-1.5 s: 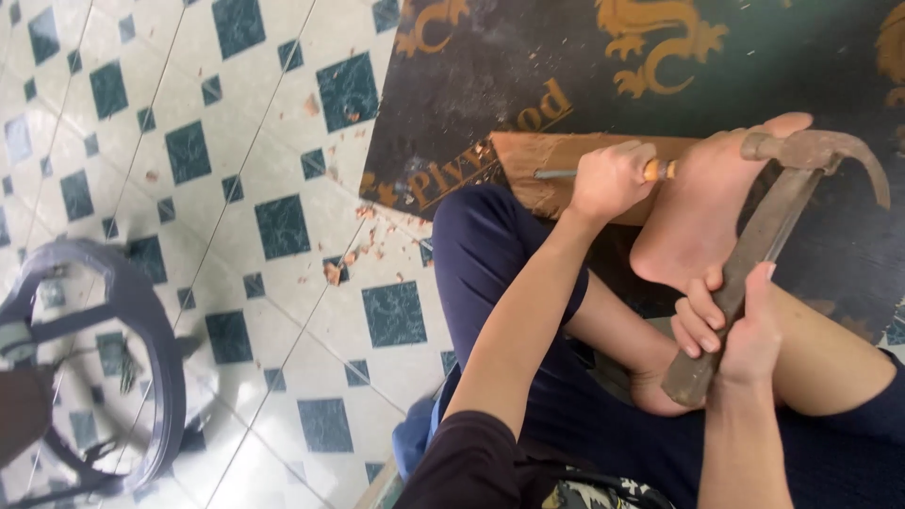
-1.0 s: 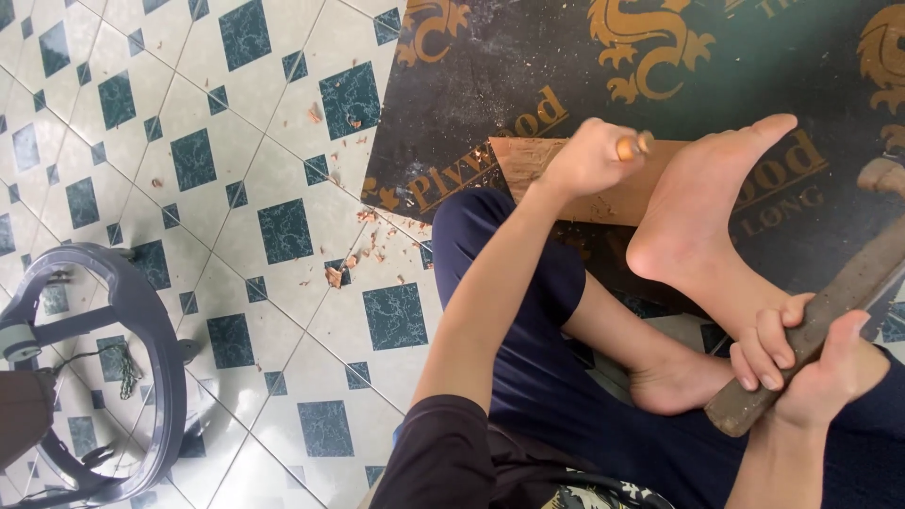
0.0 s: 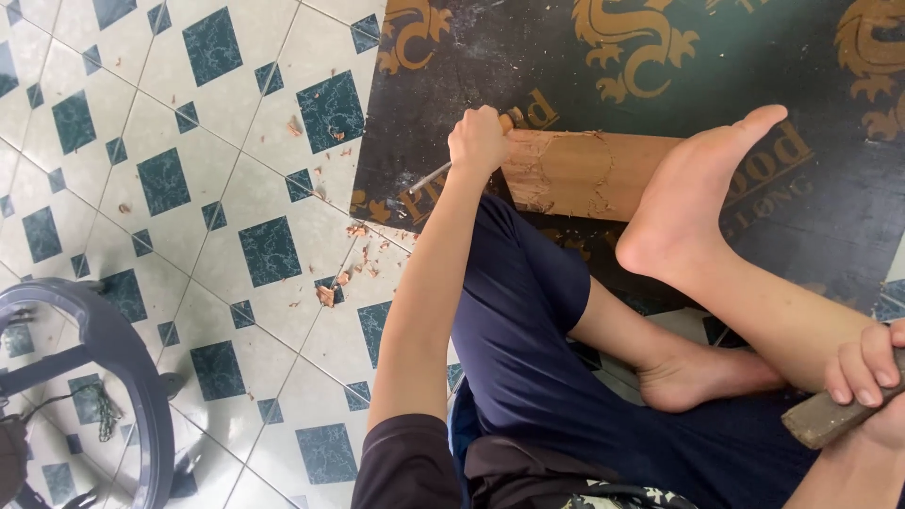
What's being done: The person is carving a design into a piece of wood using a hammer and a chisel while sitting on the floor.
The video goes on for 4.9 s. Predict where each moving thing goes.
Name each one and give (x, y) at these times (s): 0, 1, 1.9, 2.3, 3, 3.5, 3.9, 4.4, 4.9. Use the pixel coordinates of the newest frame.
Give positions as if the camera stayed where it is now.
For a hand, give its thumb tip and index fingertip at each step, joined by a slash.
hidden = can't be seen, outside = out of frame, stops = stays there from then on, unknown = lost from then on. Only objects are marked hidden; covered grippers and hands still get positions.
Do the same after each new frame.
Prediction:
claw hammer with wooden handle: (877, 389) (872, 415) (874, 334) (876, 314) (853, 286) (765, 226) (662, 197) (712, 177) (711, 176)
chisel with orange handle: (461, 158) (492, 145) (679, 160) (583, 125) (590, 138) (582, 141) (588, 141) (580, 135) (574, 143)
carved wooden plank: (594, 174) (618, 186) (620, 176) stops
left hand: (499, 134)/(495, 131) (530, 150)/(530, 124) (736, 165)/(717, 135) (608, 126)/(601, 98) (610, 138)/(605, 112) (607, 137)/(586, 113) (609, 141)/(597, 110) (601, 134)/(578, 119) (595, 141)/(578, 133)
right hand: outside/(900, 338) outside/(888, 370) (904, 334)/(841, 335) outside/(831, 334) (857, 325)/(790, 332) (761, 270)/(717, 294) (670, 220)/(661, 272) (715, 215)/(690, 253) (716, 213)/(691, 252)

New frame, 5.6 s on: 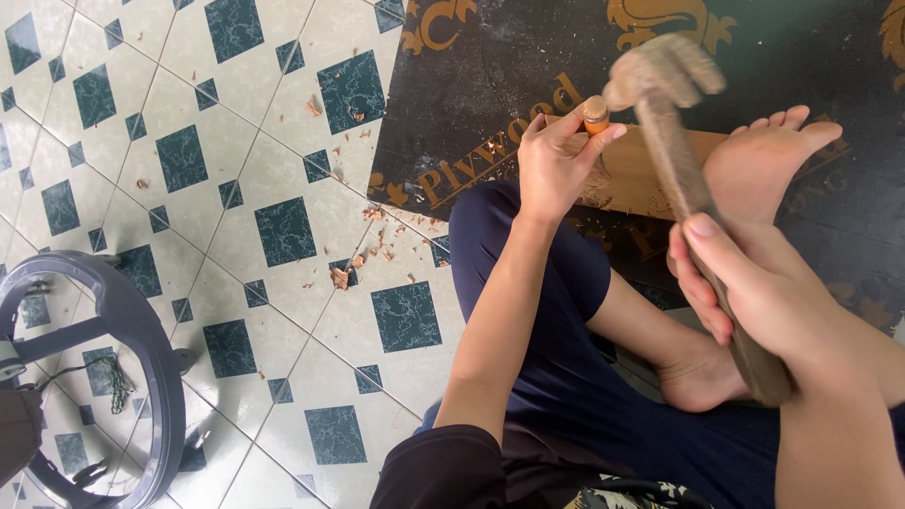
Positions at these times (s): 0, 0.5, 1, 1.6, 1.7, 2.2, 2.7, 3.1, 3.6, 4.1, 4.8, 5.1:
claw hammer with wooden handle: (687, 187) (699, 168) (687, 190) (773, 177) (788, 181) (762, 185) (697, 195) (688, 184) (686, 186) (744, 172) (861, 245) (858, 238)
left hand: (624, 128)/(604, 106) (631, 129)/(609, 102) (635, 135)/(619, 117) (606, 117)/(587, 110) (605, 117)/(584, 113) (616, 124)/(593, 113) (631, 132)/(606, 102) (635, 134)/(613, 109) (635, 134)/(612, 112) (628, 132)/(605, 116) (598, 117)/(576, 122) (602, 121)/(580, 122)
right hand: (695, 216)/(680, 259) (702, 210)/(685, 255) (699, 216)/(686, 268) (771, 215)/(735, 248) (788, 213)/(748, 246) (761, 221)/(723, 253) (710, 236)/(681, 273) (708, 209)/(675, 249) (703, 207)/(675, 251) (752, 212)/(708, 244) (874, 248)/(823, 257) (861, 246)/(814, 256)

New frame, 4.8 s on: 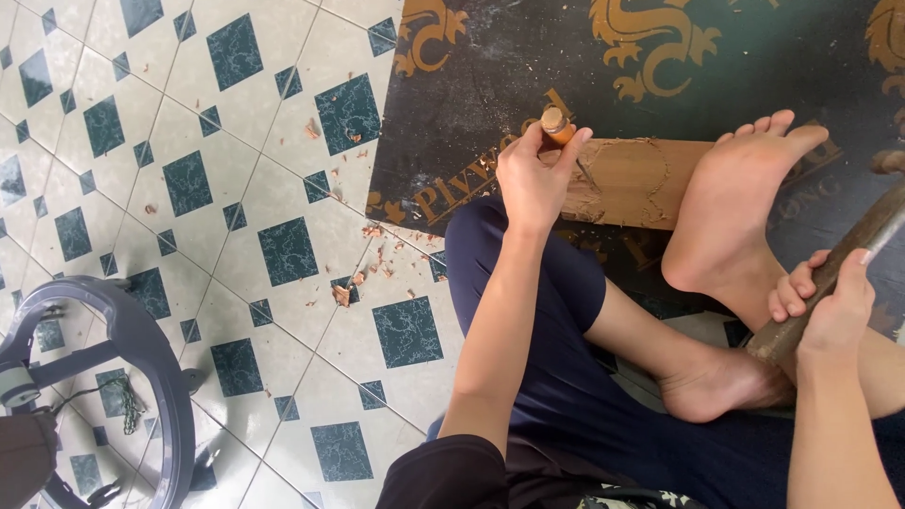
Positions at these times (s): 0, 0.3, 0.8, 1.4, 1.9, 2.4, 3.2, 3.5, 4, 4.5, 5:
claw hammer with wooden handle: (855, 247) (852, 241) (847, 242) (735, 228) (714, 221) (682, 222) (686, 248) (694, 235) (699, 239) (872, 252) (864, 262)
chisel with orange handle: (568, 144) (569, 146) (576, 148) (611, 166) (596, 166) (597, 165) (598, 168) (601, 167) (594, 164) (594, 123) (556, 134)
left hand: (583, 133)/(562, 138) (587, 136)/(567, 139) (597, 140)/(568, 128) (638, 161)/(608, 160) (622, 165)/(593, 157) (624, 165)/(596, 153) (631, 168)/(601, 156) (630, 169)/(601, 157) (622, 162)/(594, 150) (616, 125)/(592, 109) (570, 123)/(545, 121)
right hand: (868, 250)/(819, 260) (855, 249)/(809, 260) (845, 252)/(800, 265) (743, 267)/(697, 289) (722, 271)/(679, 290) (688, 265)/(659, 301) (694, 269)/(665, 299) (696, 267)/(665, 298) (715, 261)/(676, 287) (888, 260)/(836, 268) (876, 272)/(828, 276)

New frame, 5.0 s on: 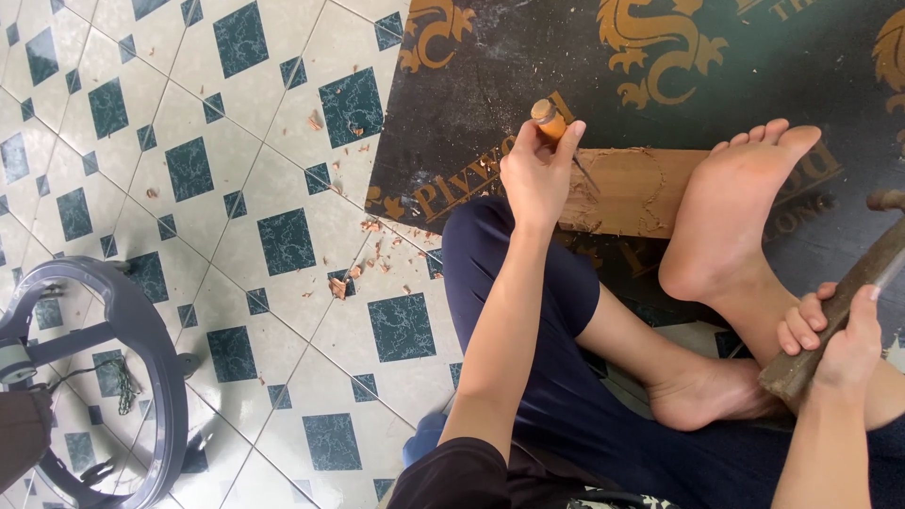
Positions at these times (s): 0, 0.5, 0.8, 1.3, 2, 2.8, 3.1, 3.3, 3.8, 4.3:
claw hammer with wooden handle: (865, 280) (860, 277) (833, 272) (692, 236) (688, 243) (688, 245) (699, 236) (678, 236) (731, 216) (866, 277)
chisel with orange handle: (563, 140) (572, 156) (584, 179) (599, 179) (597, 175) (601, 179) (603, 177) (601, 175) (605, 166) (555, 132)
left hand: (578, 130)/(553, 126) (594, 146)/(562, 149) (606, 170)/(574, 167) (623, 172)/(599, 152) (622, 170)/(596, 150) (624, 175)/(604, 152) (626, 173)/(606, 153) (624, 175)/(602, 152) (626, 164)/(605, 145) (576, 125)/(562, 117)
right hand: (877, 290)/(829, 292) (874, 286)/(825, 289) (826, 288)/(787, 297) (695, 274)/(671, 298) (697, 271)/(669, 296) (698, 271)/(673, 297) (705, 266)/(674, 294) (691, 268)/(668, 299) (735, 247)/(703, 274) (871, 277)/(826, 291)

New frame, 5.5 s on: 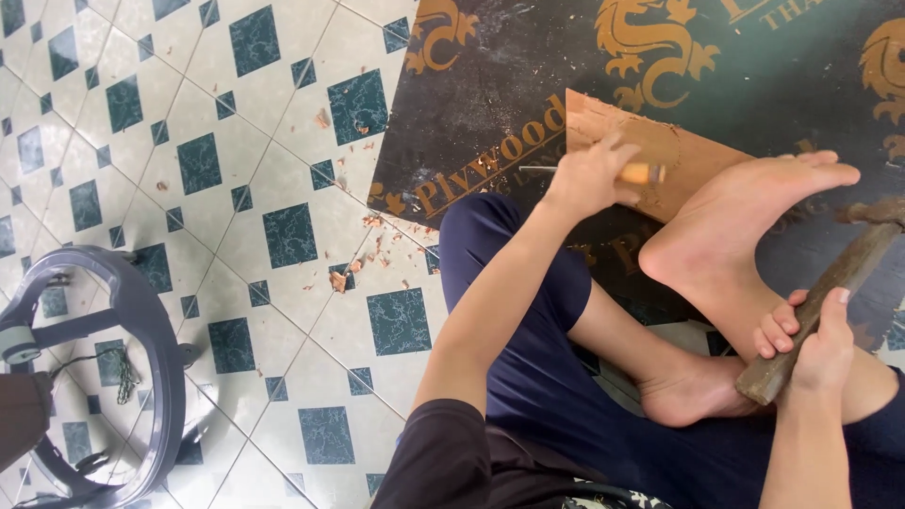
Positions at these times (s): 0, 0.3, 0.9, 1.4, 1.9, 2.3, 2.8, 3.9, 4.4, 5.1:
claw hammer with wooden handle: (844, 277) (837, 282) (844, 285) (842, 285) (842, 289) (842, 292) (842, 290) (837, 243) (728, 164) (740, 163)
chisel with orange handle: (597, 171) (548, 125) (572, 113) (565, 119) (568, 119) (568, 119) (574, 122) (595, 124) (600, 124) (588, 124)
left hand: (628, 190)/(635, 145) (578, 96)/(578, 127) (582, 71)/(587, 103) (553, 76)/(574, 102) (573, 75)/(578, 77) (574, 75)/(569, 109) (582, 77)/(580, 109) (625, 89)/(619, 120) (629, 99)/(617, 128) (611, 91)/(606, 118)
right hand: (849, 291)/(801, 297) (855, 292)/(805, 300) (860, 292)/(813, 296) (865, 289)/(817, 294) (869, 294)/(818, 297) (866, 296)/(818, 301) (861, 293)/(814, 299) (801, 264)/(791, 276) (722, 207)/(698, 236) (719, 205)/(703, 232)

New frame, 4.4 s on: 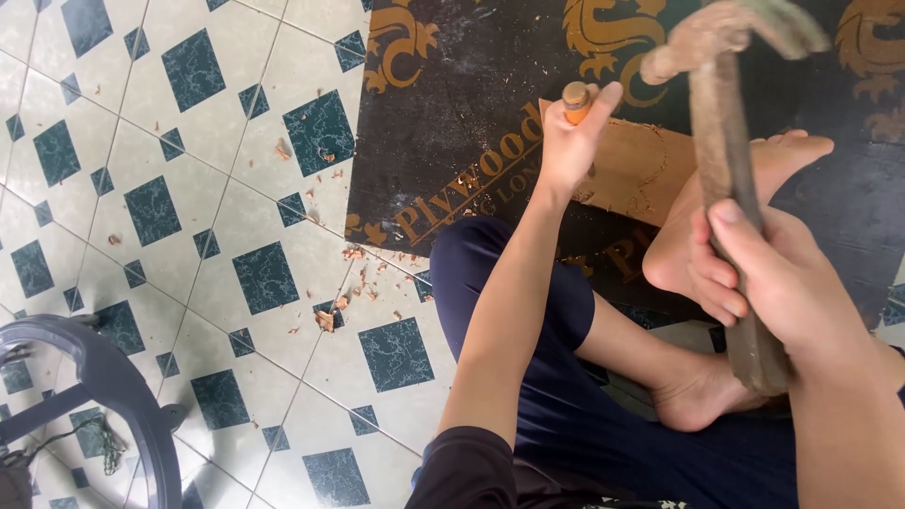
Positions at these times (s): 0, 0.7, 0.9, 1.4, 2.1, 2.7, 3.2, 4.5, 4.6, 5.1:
claw hammer with wooden handle: (725, 163) (740, 162) (735, 165) (697, 124) (709, 135) (698, 137) (720, 184) (747, 262) (769, 265) (804, 272)
chisel with orange handle: (578, 120) (566, 121) (567, 120) (574, 117) (587, 121) (582, 125) (613, 147) (655, 168) (656, 168) (648, 170)
left hand: (608, 91)/(597, 123) (587, 84)/(584, 113) (589, 83)/(587, 110) (604, 85)/(602, 113) (624, 91)/(616, 123) (606, 91)/(605, 127) (649, 114)/(637, 140) (696, 136)/(685, 150) (696, 134)/(680, 154) (692, 140)/(680, 159)
right hand: (722, 208)/(698, 240) (720, 209)/(705, 237) (716, 210)/(702, 240) (689, 159)/(675, 213) (692, 160)/(687, 217) (689, 174)/(674, 225) (732, 219)/(701, 259) (766, 288)/(710, 314) (785, 292)/(726, 318) (805, 303)/(739, 319)

